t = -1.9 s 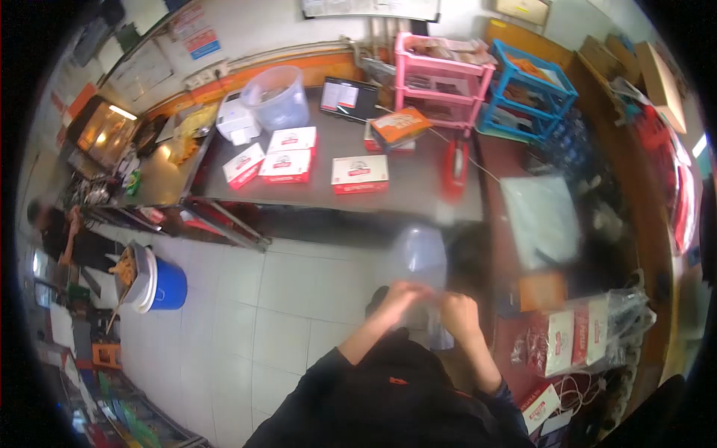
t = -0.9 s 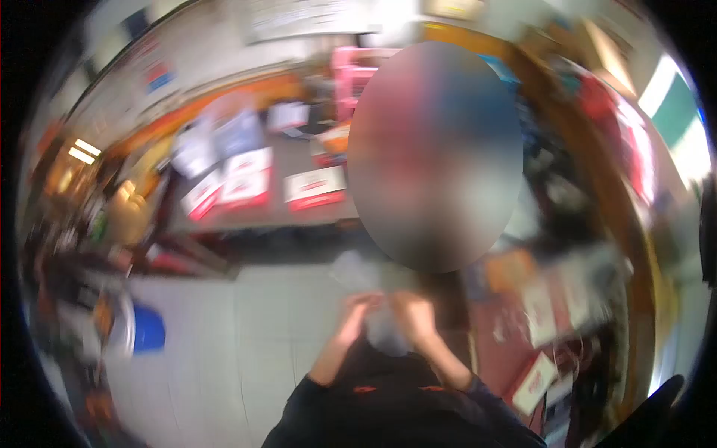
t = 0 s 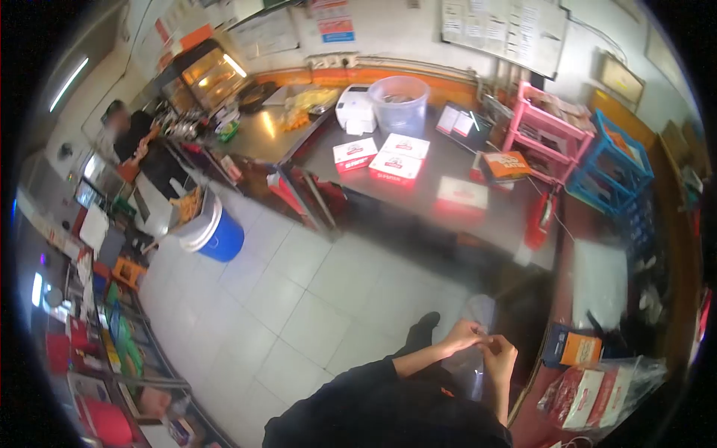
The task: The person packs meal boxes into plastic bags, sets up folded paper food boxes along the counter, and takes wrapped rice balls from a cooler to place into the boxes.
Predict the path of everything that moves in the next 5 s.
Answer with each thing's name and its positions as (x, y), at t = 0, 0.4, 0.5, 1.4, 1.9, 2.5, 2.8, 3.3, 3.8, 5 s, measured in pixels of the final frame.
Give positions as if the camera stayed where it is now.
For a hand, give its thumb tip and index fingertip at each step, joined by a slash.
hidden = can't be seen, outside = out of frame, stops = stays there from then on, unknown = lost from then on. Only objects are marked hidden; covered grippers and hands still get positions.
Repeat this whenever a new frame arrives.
clear plastic bag: (473, 342) (491, 334) (489, 332) (397, 336) (285, 389) (329, 318) (320, 370) outside outside outside
left hand: (489, 338)/(481, 340) (461, 320)/(458, 322) (466, 322)/(466, 322) (371, 356)/(370, 342) (223, 406)/(230, 406) (254, 308)/(249, 300) (272, 315)/(269, 314) outside/(452, 439) outside outside/(464, 447)
right hand: (483, 346)/(490, 341) (540, 346)/(540, 351) (536, 349)/(543, 346) (444, 350)/(449, 329) (375, 441)/(370, 428) (361, 368)/(379, 355) (469, 417)/(491, 405) (550, 429)/(559, 425) (576, 423)/(583, 425) outside

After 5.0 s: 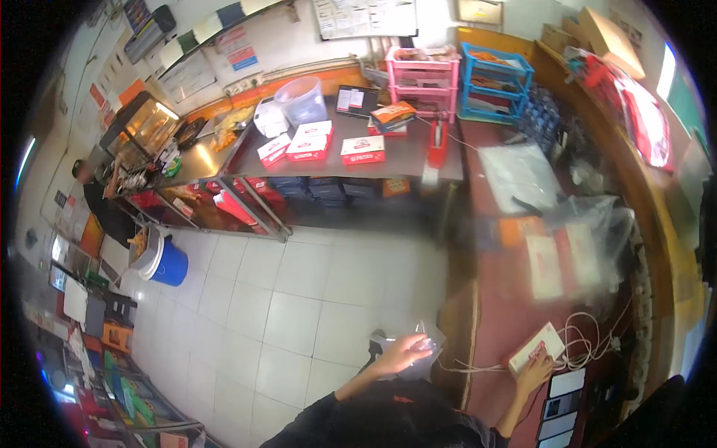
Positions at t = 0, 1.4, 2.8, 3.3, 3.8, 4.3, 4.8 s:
clear plastic bag: (417, 349) (296, 194) (396, 263) (415, 284) (351, 238) (300, 189) (346, 168)
red and white meal box: (536, 351) hidden (538, 335) (535, 360) (525, 345) (380, 152) (356, 139)
left hand: (430, 354)/(427, 340) (299, 189)/(299, 193) (403, 267)/(417, 256) (417, 280)/(430, 271) (338, 234)/(348, 225) (322, 185)/(318, 183) (356, 150)/(354, 155)
right hand: (534, 356)/(547, 346) (316, 143)/(310, 134) (488, 328)/(501, 311) (530, 357)/(556, 343) (502, 321)/(535, 319) (372, 161)/(377, 133) (348, 131)/(347, 129)

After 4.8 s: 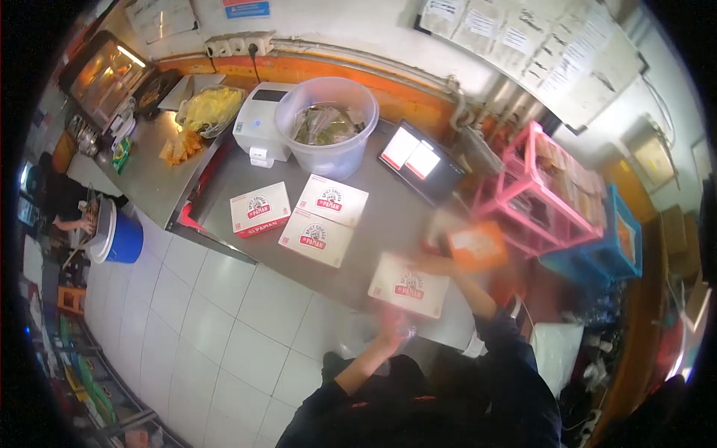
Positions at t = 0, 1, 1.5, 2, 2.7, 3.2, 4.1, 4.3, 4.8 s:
clear plastic bag: (379, 336) (299, 279) (376, 265) (423, 238) (410, 294) (375, 307) (388, 317) (387, 305) (392, 293)
red and white meal box: (409, 284) (389, 327) (403, 273) (454, 187) (441, 258) (399, 271) (395, 282) (385, 270) (386, 266)
red and white meal box: (395, 308) (357, 353) (359, 277) (402, 175) (393, 242) (366, 263) (362, 277) hidden hidden
left hand: (404, 317)/(394, 301) (374, 247)/(357, 201) (413, 331)/(454, 303) (387, 379)/(385, 373) (393, 297)/(395, 276) (343, 335)/(349, 334) (353, 294)/(356, 301) (303, 264)/(298, 270) (296, 240)/(293, 231)
right hand: (404, 280)/(399, 250) (360, 285)/(342, 284) (396, 278)/(373, 271) (446, 206)/(420, 194) (458, 265)/(436, 252) (414, 276)/(400, 264) (415, 278)/(406, 275) (400, 274)/(396, 272) (327, 257)/(346, 250)

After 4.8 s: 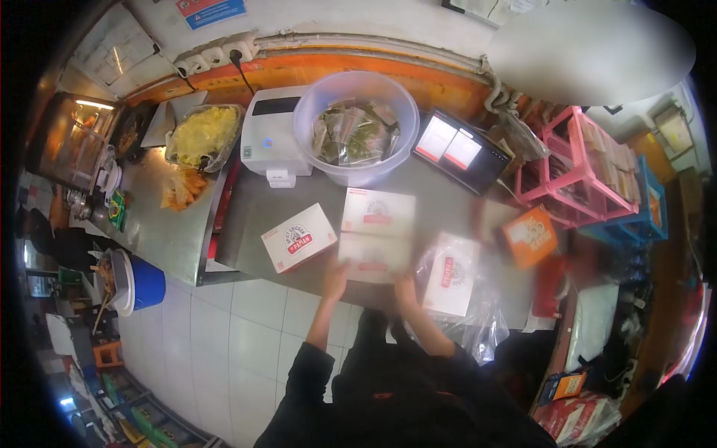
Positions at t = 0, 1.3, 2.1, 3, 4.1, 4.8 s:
clear plastic bag: (462, 300) (465, 287) (491, 294) (499, 287) (499, 297) (499, 297)
red and white meal box: (373, 258) (382, 220) (382, 220) (382, 220) (377, 219) (431, 259)
red and white meal box: (378, 213) (378, 213) (378, 213) (378, 213) (413, 224) (428, 206)
orange katsu box: (530, 235) (530, 235) (530, 235) (548, 251) (514, 214) (514, 214)
left hand: (350, 264)/(341, 253) (465, 310)/(466, 299) (448, 296)/(435, 277) (426, 289)/(410, 264) (339, 217)/(325, 207) (397, 257)/(370, 217)
right hand: (389, 278)/(404, 262) (499, 298)/(491, 287) (470, 288)/(470, 270) (541, 269)/(537, 269) (458, 239)/(472, 225) (489, 231)/(474, 215)

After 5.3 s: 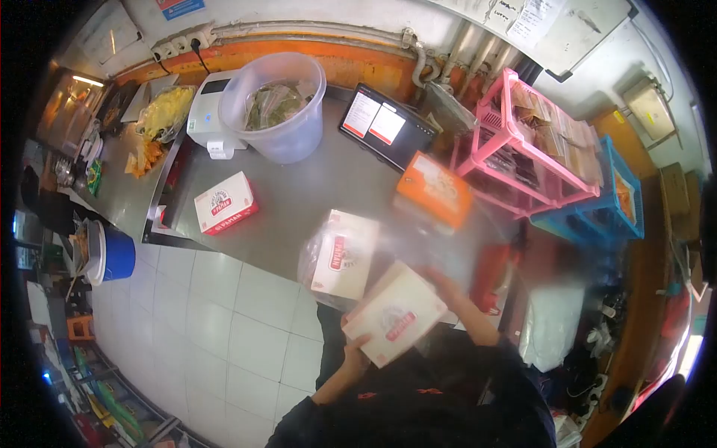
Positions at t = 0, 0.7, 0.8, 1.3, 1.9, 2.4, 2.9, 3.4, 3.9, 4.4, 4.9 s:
clear plastic bag: (364, 258) (416, 265) (420, 270) (426, 280) (385, 266) (362, 256) (370, 243) (408, 258) (442, 430) hidden hidden
red and white meal box: (394, 314) (393, 277) (393, 274) (403, 253) (403, 253) (403, 253) (403, 253) (403, 253) hidden hidden hidden
red and white meal box: (225, 203) (225, 203) (225, 203) (225, 203) (225, 203) (235, 202) (253, 197) (393, 251) (429, 343) outside outside
left hand: (372, 338)/(364, 315) (379, 300)/(358, 294) (381, 298)/(361, 291) (372, 328)/(372, 311) (213, 224)/(193, 225) (224, 205)/(210, 196) (226, 196)/(230, 175) (350, 232)/(350, 191) (264, 338)/(252, 315) outside outside
right hand: (430, 267)/(412, 269) (440, 252)/(448, 220) (442, 265)/(444, 233) (446, 295)/(453, 290) (404, 313)/(422, 284) (444, 306)/(446, 299) (439, 283)/(441, 276) (474, 279)/(486, 246) (544, 347)/(539, 337) outside outside

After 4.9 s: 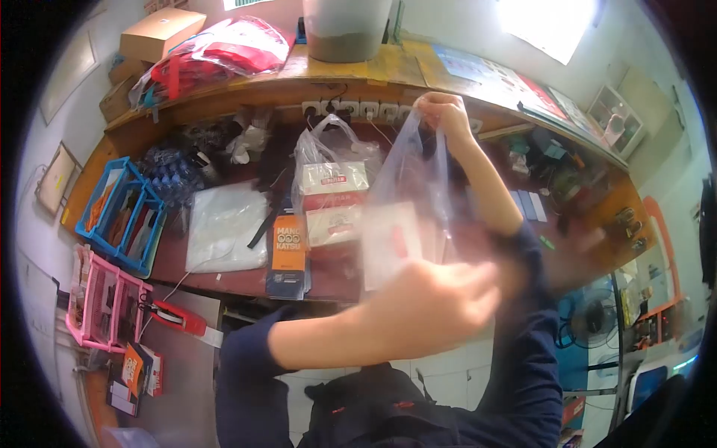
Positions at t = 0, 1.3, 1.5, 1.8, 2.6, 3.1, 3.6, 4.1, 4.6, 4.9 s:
clear plastic bag: (406, 218) (430, 204) (421, 195) (401, 205) hidden hidden hidden hidden hidden hidden
red and white meal box: (392, 244) (433, 220) (419, 199) (405, 197) hidden hidden hidden hidden hidden hidden
right hand: (422, 105)/(418, 109) (435, 224)/(434, 222) (425, 219)/(426, 216) (396, 187)/(398, 174) unknown

